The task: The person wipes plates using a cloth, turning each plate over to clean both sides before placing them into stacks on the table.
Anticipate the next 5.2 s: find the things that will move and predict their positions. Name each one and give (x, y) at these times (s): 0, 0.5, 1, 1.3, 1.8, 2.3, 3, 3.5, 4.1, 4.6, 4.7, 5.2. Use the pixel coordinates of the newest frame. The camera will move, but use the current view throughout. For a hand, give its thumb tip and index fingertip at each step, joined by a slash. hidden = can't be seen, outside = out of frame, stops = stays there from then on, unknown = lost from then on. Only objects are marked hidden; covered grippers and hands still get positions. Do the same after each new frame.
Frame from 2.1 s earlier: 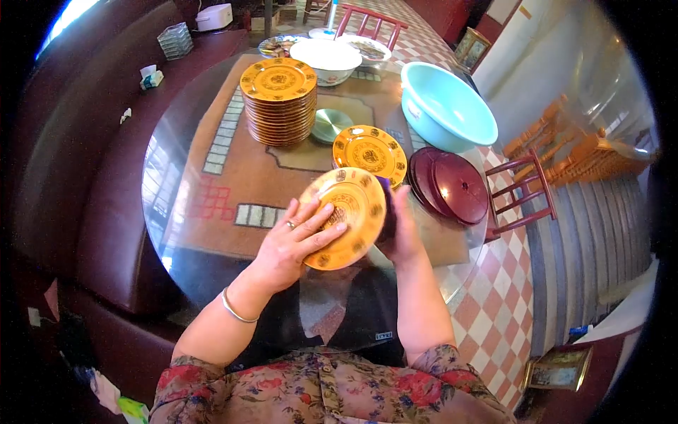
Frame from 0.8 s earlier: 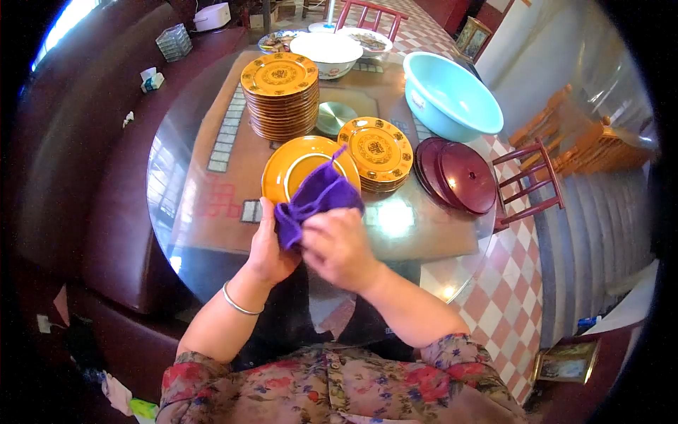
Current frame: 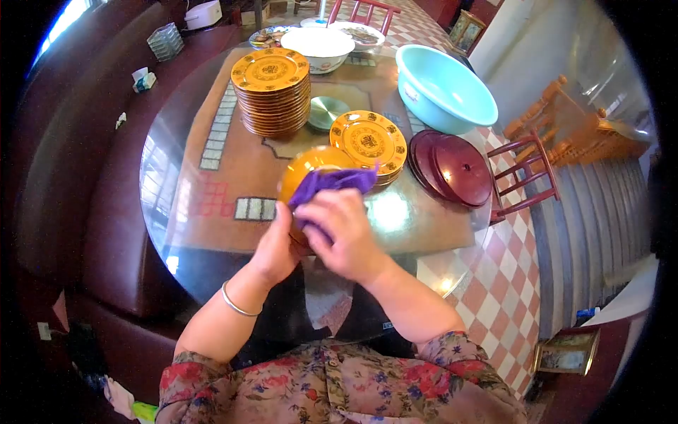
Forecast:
yellow patterned plate: (320, 191) (322, 202) (321, 212) (320, 195) (313, 190) (268, 119) (278, 70) (269, 65) stops
yellow patterned plate: (368, 142) (368, 142) (368, 142) (368, 142) (368, 142) (368, 142) (368, 142) (368, 142) (363, 151) (341, 179) (341, 179) (341, 184)
short stack of yellow plates: (369, 155) (369, 155) (369, 155) (369, 155) (369, 155) (369, 155) (369, 155) (369, 155) (363, 164) (342, 190) (342, 189) (331, 184)
left hand: (278, 199)/(313, 200) (269, 196)/(304, 188) (274, 206)/(309, 196) (265, 201)/(305, 202) (255, 191)/(309, 197) (248, 142)/(256, 121) (284, 96)/(297, 76) (316, 104)/(330, 71) (347, 151)/(331, 135) (315, 179)/(300, 156) (315, 187)/(299, 160) (341, 214)/(311, 150)
right hand: (313, 229)/(306, 211) (378, 189)/(381, 170) (366, 191)/(371, 172) (294, 265)/(279, 250) (295, 263)/(280, 247) (392, 170)/(396, 158) (404, 165)/(411, 152) (435, 157)/(438, 151) (436, 158)/(441, 150) (407, 161)/(412, 152) (404, 161)/(408, 152) (380, 171)/(391, 157)

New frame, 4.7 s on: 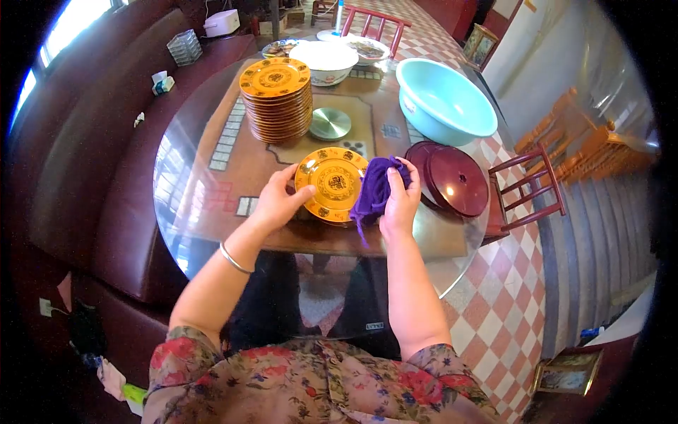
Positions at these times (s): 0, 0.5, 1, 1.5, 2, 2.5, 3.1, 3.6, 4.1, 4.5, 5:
yellow patterned plate: (334, 183) (325, 185) (318, 177) (304, 172) (353, 190) (324, 181) (341, 184) (311, 164) (332, 177) (294, 139) (274, 75)
left hand: (310, 190)/(297, 166) (324, 212)/(302, 155) (309, 229)/(299, 160) (294, 214)/(279, 146) (300, 215)/(295, 154) (319, 214)/(325, 195) (319, 235)/(325, 211) (272, 187)/(303, 192) (306, 206)/(320, 196) (279, 170)/(286, 157) (255, 98)/(277, 84)
right hand: (391, 168)/(396, 160) (367, 176)/(377, 164) (324, 217)/(314, 195) (349, 200)/(342, 176) (379, 180)/(373, 162) (450, 183)/(426, 158) (302, 228)/(293, 204) (300, 228)/(294, 208) (323, 213)/(321, 192) (406, 170)/(412, 160) (401, 170)/(403, 161)

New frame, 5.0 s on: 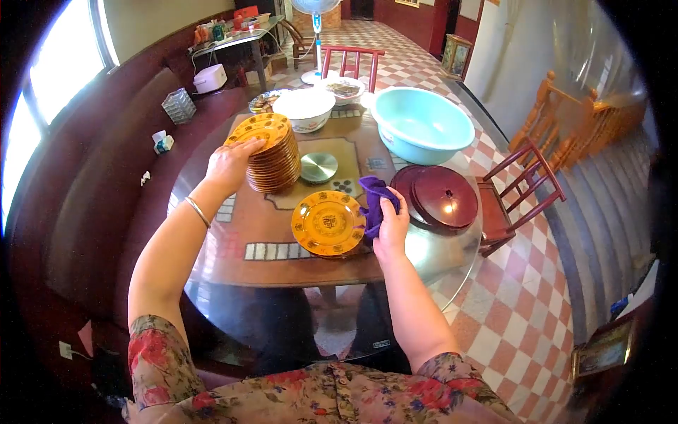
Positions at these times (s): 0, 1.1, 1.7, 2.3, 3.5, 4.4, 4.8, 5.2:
yellow patterned plate: (329, 223) (320, 222) (309, 224) (308, 226) (299, 215) (287, 210) (297, 215) (314, 230)
left hand: (245, 156)/(262, 140) (305, 231)/(292, 230) (308, 259)/(308, 218) (307, 261)/(304, 216) (306, 249)/(306, 222) (288, 235)/(299, 220) (275, 224)/(297, 216) (292, 235)/(315, 231)
right hand: (382, 198)/(384, 190) (370, 203)/(375, 193) (316, 237)/(312, 221) (342, 219)/(342, 201) (401, 200)/(366, 186) (328, 228)/(330, 214) (344, 217)/(345, 202) (333, 226)/(334, 211)

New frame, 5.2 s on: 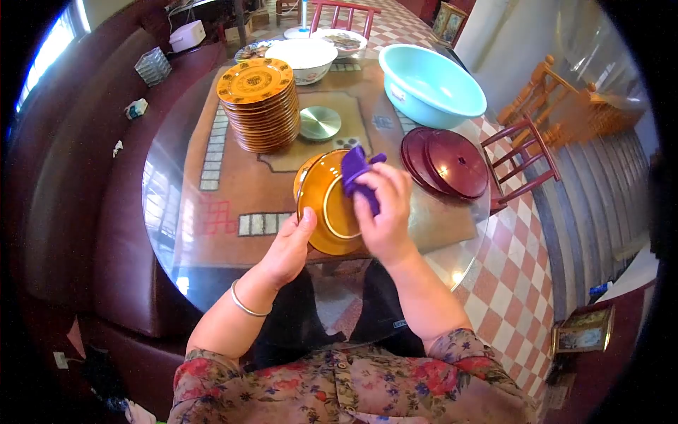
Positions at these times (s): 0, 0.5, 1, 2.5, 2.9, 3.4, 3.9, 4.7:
yellow patterned plate: (337, 201) (313, 180) (255, 81) stops
yellow patterned plate: hidden hidden (337, 192) (325, 189) (303, 174) (310, 182) (317, 185) (328, 186)
left hand: (306, 207)/(329, 200) (271, 184)/(290, 172) (255, 103)/(270, 85) (305, 192)/(301, 168) (264, 180)/(285, 160) (273, 183)/(288, 163) (276, 187)/(289, 159) (326, 225)/(330, 192)
right hand: (359, 195)/(363, 178) (393, 170)/(395, 155) (391, 166)/(392, 155) (358, 182)/(362, 167) (327, 210)/(324, 196) (339, 196)/(338, 178) (319, 223)/(310, 201) (373, 198)/(379, 163)

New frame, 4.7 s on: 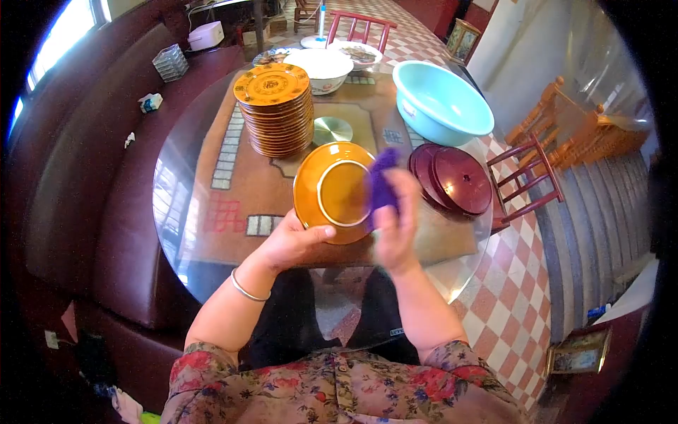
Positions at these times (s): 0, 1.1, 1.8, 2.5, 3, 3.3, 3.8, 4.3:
yellow patterned plate: (338, 193) (316, 175) (331, 171) (278, 82) (275, 77) stops
yellow patterned plate: hidden hidden (349, 202) (349, 202) (349, 202) (344, 200) (330, 200) (342, 199)
left hand: (334, 230)/(340, 199) (288, 188)/(306, 174) (311, 195)/(307, 169) (263, 105)/(279, 93) (298, 109)/(301, 85) (334, 209)/(306, 181) (310, 205)/(286, 189) (337, 226)/(327, 182)
right hand: (380, 206)/(387, 174) (345, 222)/(341, 205) (410, 175)/(413, 165) (402, 175)/(403, 166) (398, 174)/(399, 164) (387, 179)/(388, 169) (365, 193)/(367, 180) (348, 207)/(350, 186)

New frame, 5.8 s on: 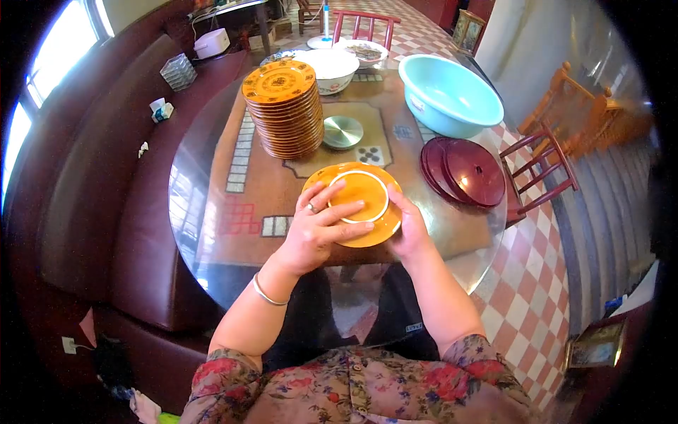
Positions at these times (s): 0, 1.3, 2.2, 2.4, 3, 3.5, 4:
yellow patterned plate: (353, 205) (362, 189) (345, 181) (318, 110) (304, 71) (307, 60) (307, 60)
tall stack of yellow plates: (285, 114) (285, 114) (285, 114) (285, 114) (285, 114) (286, 115) (303, 110)
left hand: (338, 225)/(366, 221) (352, 246)/(358, 217) (299, 193)/(311, 174) (268, 148)/(268, 122) (275, 106)/(291, 87) (255, 102)/(231, 101) (284, 118)/(278, 114)
right hand: (392, 184)/(371, 180) (340, 237)/(332, 219) (400, 177)/(403, 168) (397, 180)/(399, 171) (401, 178)/(401, 170) (395, 179)/(394, 172) (387, 180)/(387, 173)

